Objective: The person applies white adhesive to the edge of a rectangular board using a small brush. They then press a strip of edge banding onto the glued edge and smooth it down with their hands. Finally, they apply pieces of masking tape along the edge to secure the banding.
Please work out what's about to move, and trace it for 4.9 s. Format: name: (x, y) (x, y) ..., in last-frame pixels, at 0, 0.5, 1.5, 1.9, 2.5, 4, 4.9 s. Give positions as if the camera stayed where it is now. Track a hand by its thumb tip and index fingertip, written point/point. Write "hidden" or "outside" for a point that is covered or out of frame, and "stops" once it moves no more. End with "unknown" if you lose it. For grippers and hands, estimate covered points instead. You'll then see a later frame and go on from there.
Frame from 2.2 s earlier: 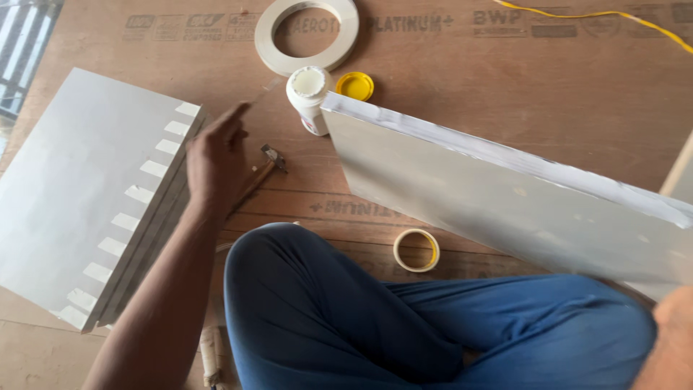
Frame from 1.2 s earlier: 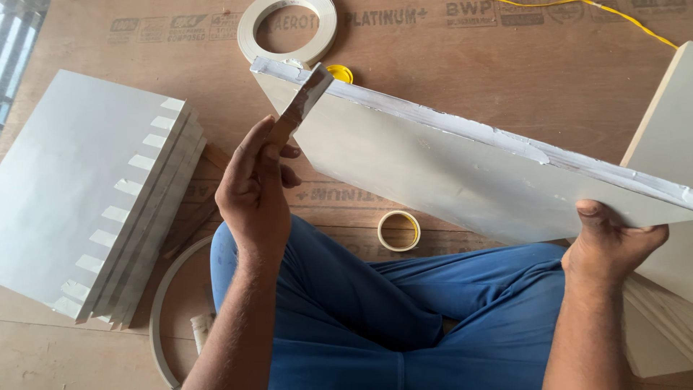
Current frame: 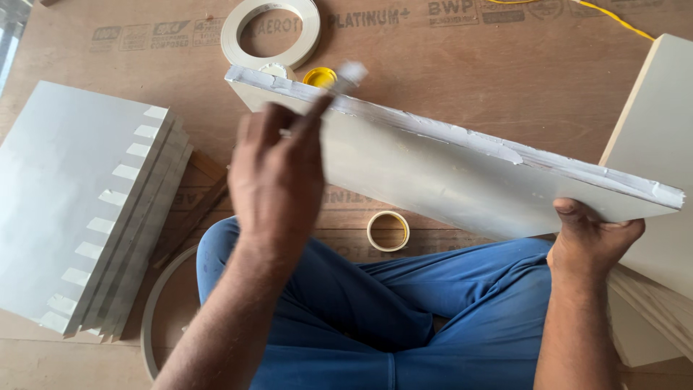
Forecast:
rectangular grey laminated board: (442, 160) (427, 164) (420, 173) (415, 166) (396, 160) (424, 164) (433, 169)
flat glue spreader: (330, 95) (524, 186) (603, 229) (684, 251) (600, 206) (511, 178) (270, 108)
left hand: (315, 127)/(326, 92) (475, 249)/(502, 203) (518, 283)/(555, 248) (610, 300)/(673, 260) (544, 271)/(572, 228) (466, 229)/(497, 185) (243, 155)/(250, 128)
right hand: (557, 203)/(577, 189) (558, 208)/(582, 188) (547, 213)/(560, 199) (625, 268)/(599, 224) (550, 188)/(565, 193) (544, 207)/(568, 190) (554, 206)/(573, 187)

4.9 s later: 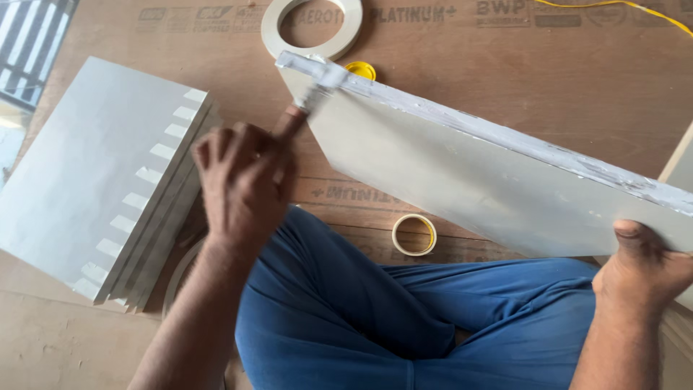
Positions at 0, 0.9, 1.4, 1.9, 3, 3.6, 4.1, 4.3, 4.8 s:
flat glue spreader: (316, 94) (282, 74) (220, 53) (246, 100) (260, 99) (270, 77) (288, 50) (277, 56) (308, 70)
left hand: (283, 141)/(295, 113) (260, 116)/(266, 97) (219, 114)/(208, 79) (253, 143)/(250, 134) (254, 139)/(265, 130) (298, 105)/(292, 105) (313, 96)/(300, 90) (271, 101)/(264, 88) (300, 107)/(289, 101)
right hand: (613, 224)/(635, 205) (614, 220)/(631, 207) (611, 217)/(628, 202) (607, 216)/(618, 201) (620, 222)/(626, 200) (617, 218)/(623, 203) (620, 225)/(636, 182) (623, 221)/(630, 199) (629, 213)/(624, 218)

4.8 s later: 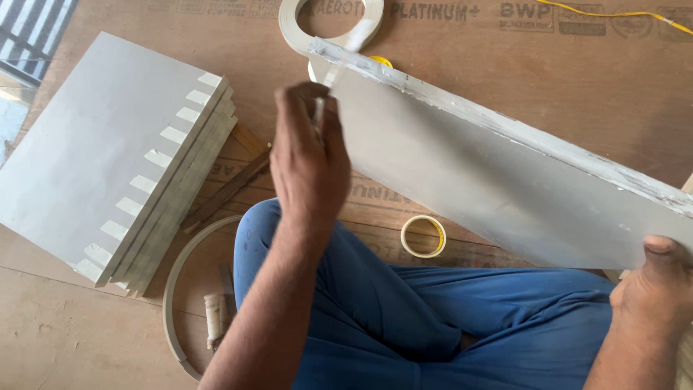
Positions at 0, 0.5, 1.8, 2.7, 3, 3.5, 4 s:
rectangular grey laminated board: (493, 171) (493, 176) (501, 180) (493, 183) (485, 179) (482, 185) (483, 179)
flat glue spreader: (341, 65) (425, 112) (460, 112) (613, 222) (580, 209) (630, 244) (677, 259)
left hand: (329, 103)/(318, 96) (391, 153)/(383, 138) (434, 132)/(419, 120) (587, 274)/(574, 255) (560, 272)/(545, 244) (619, 310)/(587, 286) (641, 315)/(617, 295)
right hand: (649, 235)/(641, 239) (642, 243)/(649, 228) (643, 248)/(672, 224) (632, 250)/(660, 234) (626, 251)/(651, 236) (627, 258)/(647, 239) (640, 261)/(644, 238)

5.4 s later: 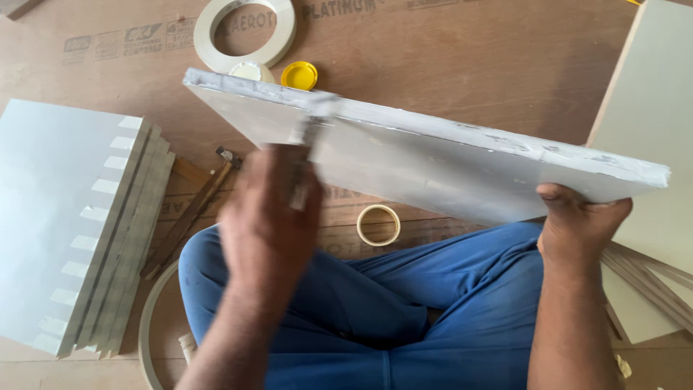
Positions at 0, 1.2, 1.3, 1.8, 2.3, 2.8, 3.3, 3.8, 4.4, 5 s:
rectangular grey laminated board: (414, 152) (435, 170) (432, 167) (422, 151) (425, 146) (423, 144) (414, 144) (422, 145) (407, 141) (424, 159)
flat glue spreader: (311, 130) (240, 76) (237, 72) (202, 89) (202, 89) (202, 89) (202, 89) hidden hidden hidden
left hand: (309, 168)/(299, 163) (239, 76)/(223, 77) (234, 78)/(221, 74) (89, 100)/(74, 88) (268, 115)/(193, 98) (315, 116)/(221, 79) (415, 138)/(324, 63) (419, 193)/(378, 132) (582, 231)/(569, 146) (216, 16)/(222, 22)
right hand: (543, 187)/(568, 169) (569, 176)/(583, 165) (572, 170)/(586, 159) (576, 171)/(579, 158) (580, 177)/(572, 161) (604, 172)/(589, 170) (584, 172)/(584, 137) (589, 176)/(588, 151) (597, 178)/(575, 153) (582, 189)/(570, 165)

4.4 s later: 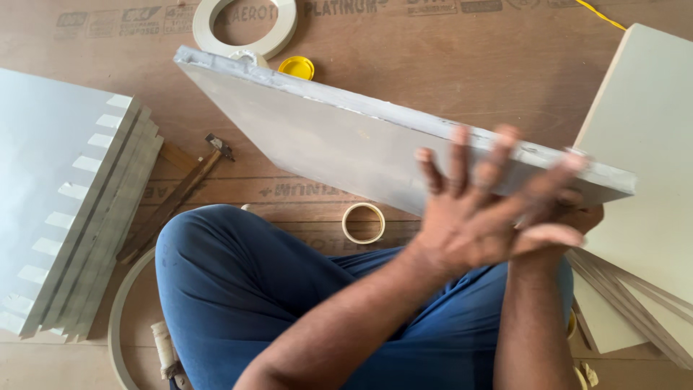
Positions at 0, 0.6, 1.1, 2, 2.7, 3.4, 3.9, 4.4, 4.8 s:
rectangular grey laminated board: (395, 144) (410, 163) (390, 158) (394, 154) (423, 153) (417, 152) (414, 150) stops
left hand: (559, 238)/(549, 154) (209, 7)/(215, 14) (541, 93)/(515, 85) (426, 97)/(439, 60) (398, 198)/(386, 113) (247, 107)/(170, 38) (342, 151)/(291, 98) (578, 298)/(588, 199) (414, 231)/(395, 161)
right hand: (575, 188)/(555, 164) (560, 197)/(550, 175) (549, 192)/(546, 170) (560, 191)/(554, 169) (563, 186)/(564, 166) (559, 189)/(578, 151) (564, 188)/(562, 162) (564, 198)/(554, 171) (610, 202)/(608, 157)

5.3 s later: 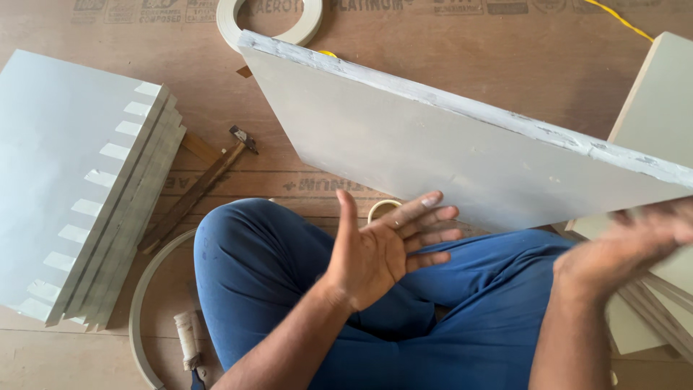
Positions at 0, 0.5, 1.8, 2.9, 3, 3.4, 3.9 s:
cut strip of edge banding: (137, 298) (137, 298) (137, 298) (116, 239) (202, 210) (305, 251) (464, 103)
left hand: (337, 193)/(441, 197) (400, 378)/(441, 291) (226, 274)/(219, 257) (153, 229)/(158, 205) (197, 244)/(204, 216) (241, 260)/(261, 226) (213, 45)/(231, 39)
right hand: (682, 239)/(675, 182) (501, 316)/(480, 217) (328, 168)/(321, 114) (345, 274)/(345, 236) (315, 304)/(323, 230) (433, 267)/(413, 238) (672, 175)/(664, 154)

